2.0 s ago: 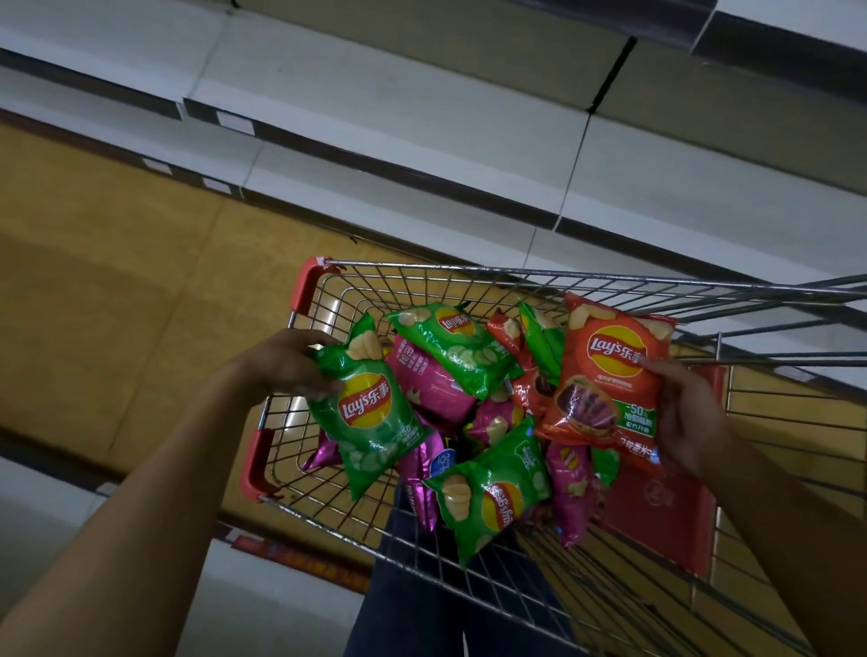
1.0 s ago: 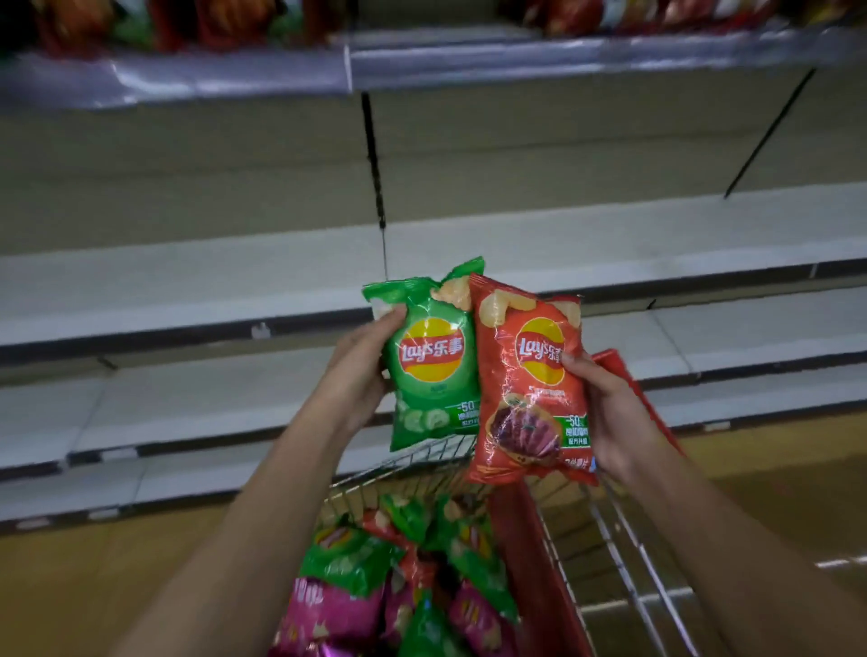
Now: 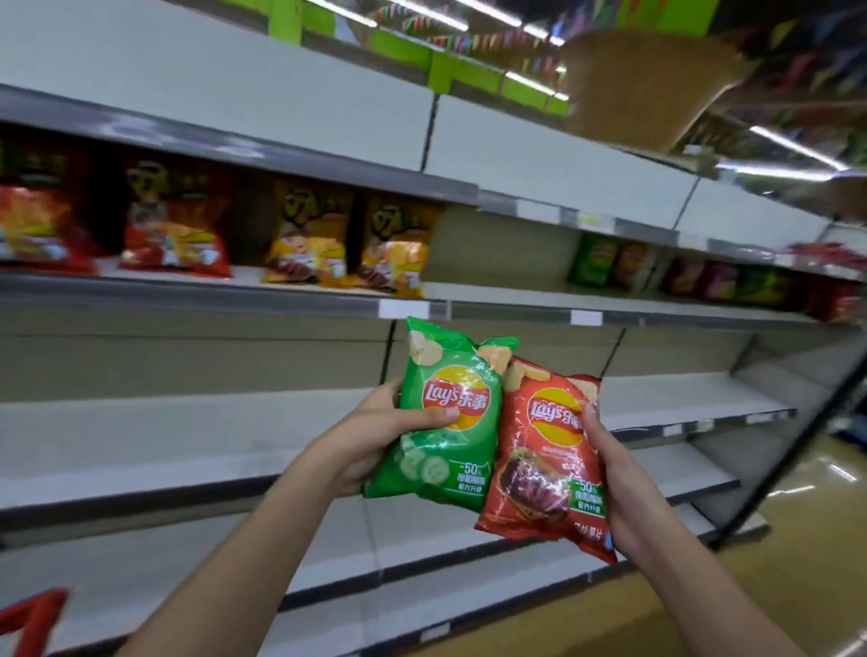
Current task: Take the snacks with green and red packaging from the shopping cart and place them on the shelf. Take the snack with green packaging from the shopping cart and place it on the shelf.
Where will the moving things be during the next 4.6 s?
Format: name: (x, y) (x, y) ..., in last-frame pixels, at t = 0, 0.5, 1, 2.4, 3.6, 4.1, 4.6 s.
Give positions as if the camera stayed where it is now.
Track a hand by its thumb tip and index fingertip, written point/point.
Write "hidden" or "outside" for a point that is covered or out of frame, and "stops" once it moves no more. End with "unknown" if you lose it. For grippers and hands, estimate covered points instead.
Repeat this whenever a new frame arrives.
green Lay's chip bag: (447, 417) (591, 345) (656, 330) (598, 267) (596, 267) (596, 267) hidden
red Lay's chip bag: (550, 454) (685, 361) (744, 341) (705, 306) (638, 270) (675, 273) hidden
left hand: (457, 420)/(448, 392) (624, 332)/(605, 323) (695, 315)/(674, 315) (641, 260)/(596, 263) (622, 287)/(609, 276) (668, 291)/(657, 288) (614, 537)/(601, 540)
right hand: (572, 414)/(550, 423) (704, 340)/(702, 340) (756, 323)/(750, 322) (712, 287)/(696, 289) (650, 255)/(643, 252) (673, 279)/(674, 275) (581, 498)/(584, 502)

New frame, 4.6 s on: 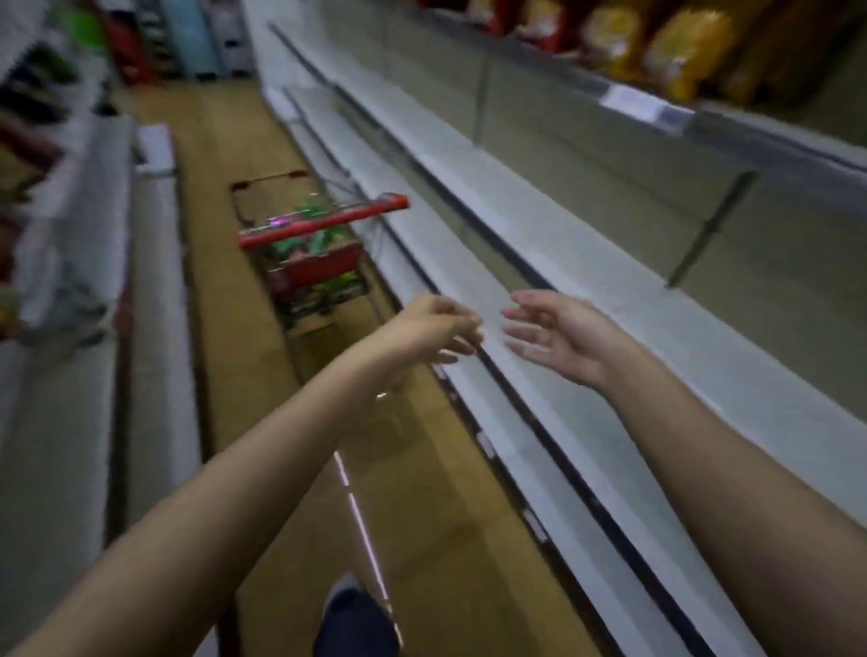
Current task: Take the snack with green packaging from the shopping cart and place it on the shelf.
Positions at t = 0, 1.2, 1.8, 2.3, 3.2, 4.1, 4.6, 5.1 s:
green Lay's chip bag: hidden (272, 187) (292, 229) (286, 221) (296, 180) (307, 207) (311, 196) (339, 135)
green Lay's chip bag: hidden (334, 248) (334, 248) (333, 248) (320, 243) (334, 229) (335, 215) (360, 163)
left hand: (480, 321)/(481, 325) (274, 196)/(277, 197) (282, 230)/(293, 227) (289, 220)/(290, 224) (294, 175)/(302, 189) (311, 204)/(319, 202) (307, 194)/(318, 201) (332, 137)/(344, 143)
right hand: (519, 300)/(511, 298) (299, 190)/(300, 189) (308, 244)/(318, 250) (323, 253)/(336, 254) (312, 242)/(330, 247) (317, 229)/(332, 235) (318, 210)/(337, 225) (341, 164)/(361, 176)

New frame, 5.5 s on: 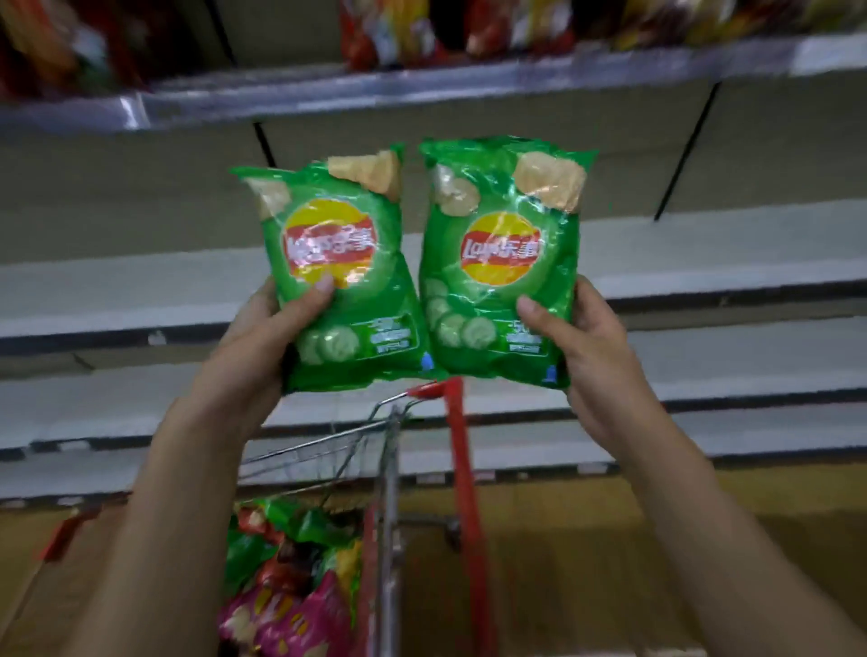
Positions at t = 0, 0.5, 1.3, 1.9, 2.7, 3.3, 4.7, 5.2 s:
green Lay's chip bag: (339, 268) outside outside outside outside outside outside hidden
green Lay's chip bag: (501, 260) outside outside outside outside outside outside outside
left hand: (341, 280)/(350, 264) outside outside outside outside outside outside outside
right hand: (517, 310)/(525, 281) outside outside outside outside outside outside outside

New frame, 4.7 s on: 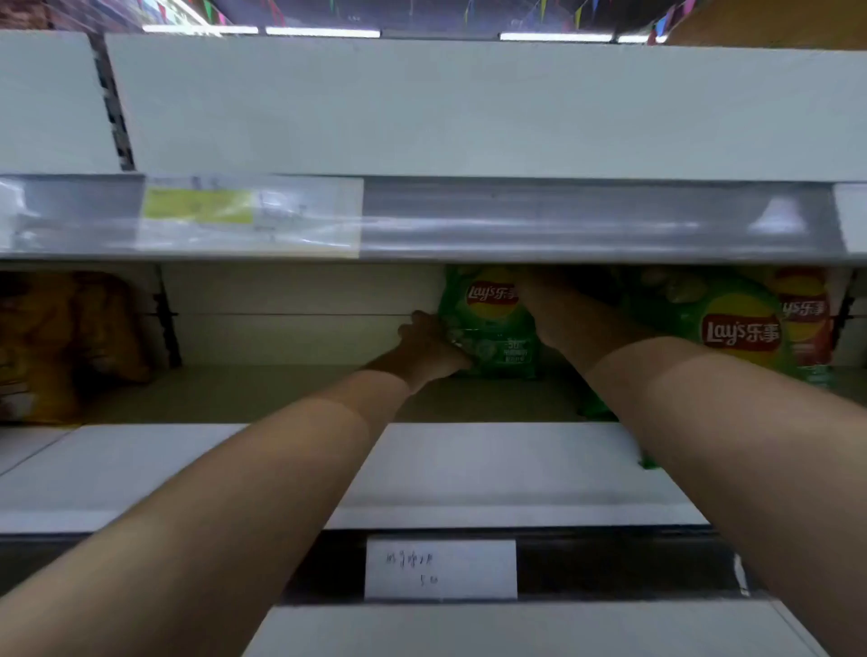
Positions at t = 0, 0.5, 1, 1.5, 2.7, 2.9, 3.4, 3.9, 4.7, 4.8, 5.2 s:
green Lay's chip bag: (490, 321) (466, 308) stops
left hand: (484, 361)/(422, 310) outside unknown
right hand: (496, 249)/(508, 254) (47, 606)/outside unknown

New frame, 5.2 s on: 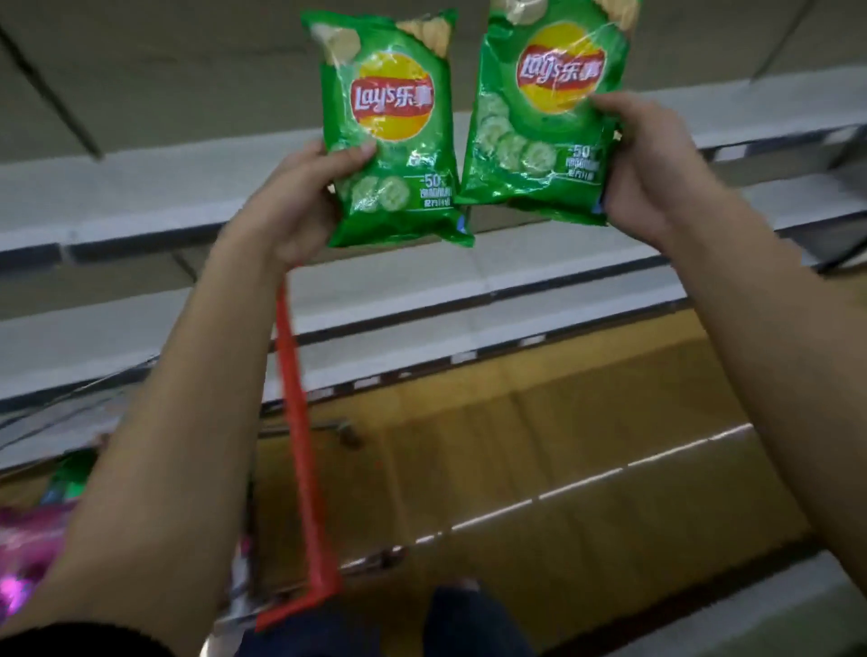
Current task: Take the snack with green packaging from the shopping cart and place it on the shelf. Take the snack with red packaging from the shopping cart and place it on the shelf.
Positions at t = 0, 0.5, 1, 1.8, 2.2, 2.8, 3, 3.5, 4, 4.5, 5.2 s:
green Lay's chip bag: (390, 129) outside outside outside outside outside outside outside outside stops
green Lay's chip bag: (549, 98) outside outside outside outside hidden hidden hidden hidden hidden hidden
left hand: (377, 159)/(385, 150) outside outside outside outside outside outside outside outside (733, 136)/(711, 150) outside
right hand: (581, 111)/(559, 119) outside outside outside outside outside outside outside outside (725, 121)/(720, 125) (245, 549)/(230, 565)

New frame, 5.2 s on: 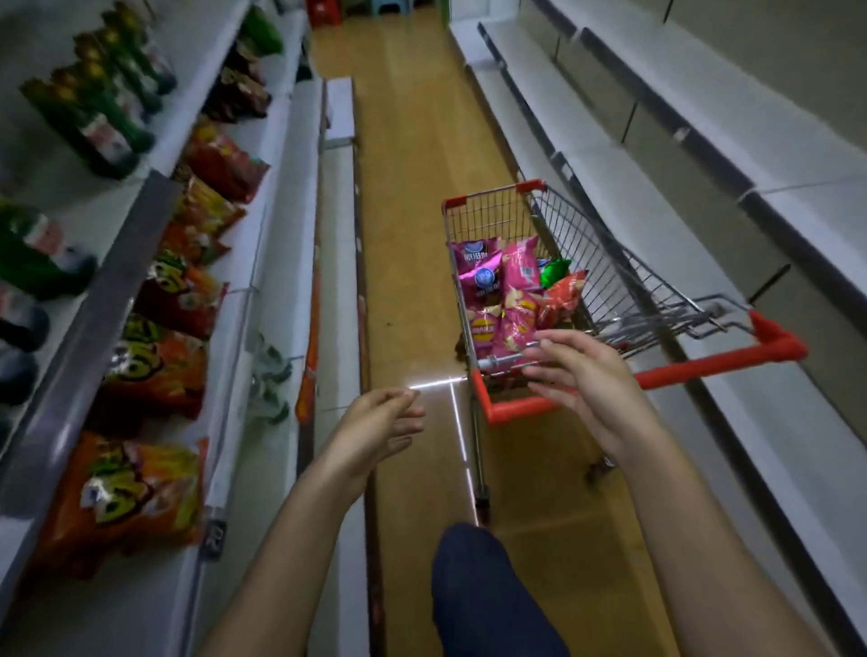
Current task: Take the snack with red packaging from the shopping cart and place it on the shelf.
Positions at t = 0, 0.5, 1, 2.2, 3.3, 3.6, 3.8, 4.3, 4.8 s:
red Lay's chip bag: (561, 299) (561, 299) (561, 299) (550, 282) (687, 172) outside outside hidden hidden
left hand: (416, 392)/(420, 394) (472, 255)/(474, 262) (520, 259)/(520, 264) (540, 269)/(546, 266) (651, 138)/(675, 155) (856, 106)/outside outside unknown
right hand: (541, 345)/(530, 338) (518, 281)/(516, 275) (532, 324)/(527, 314) (580, 290)/(585, 301) (704, 134)/(733, 151) outside unknown

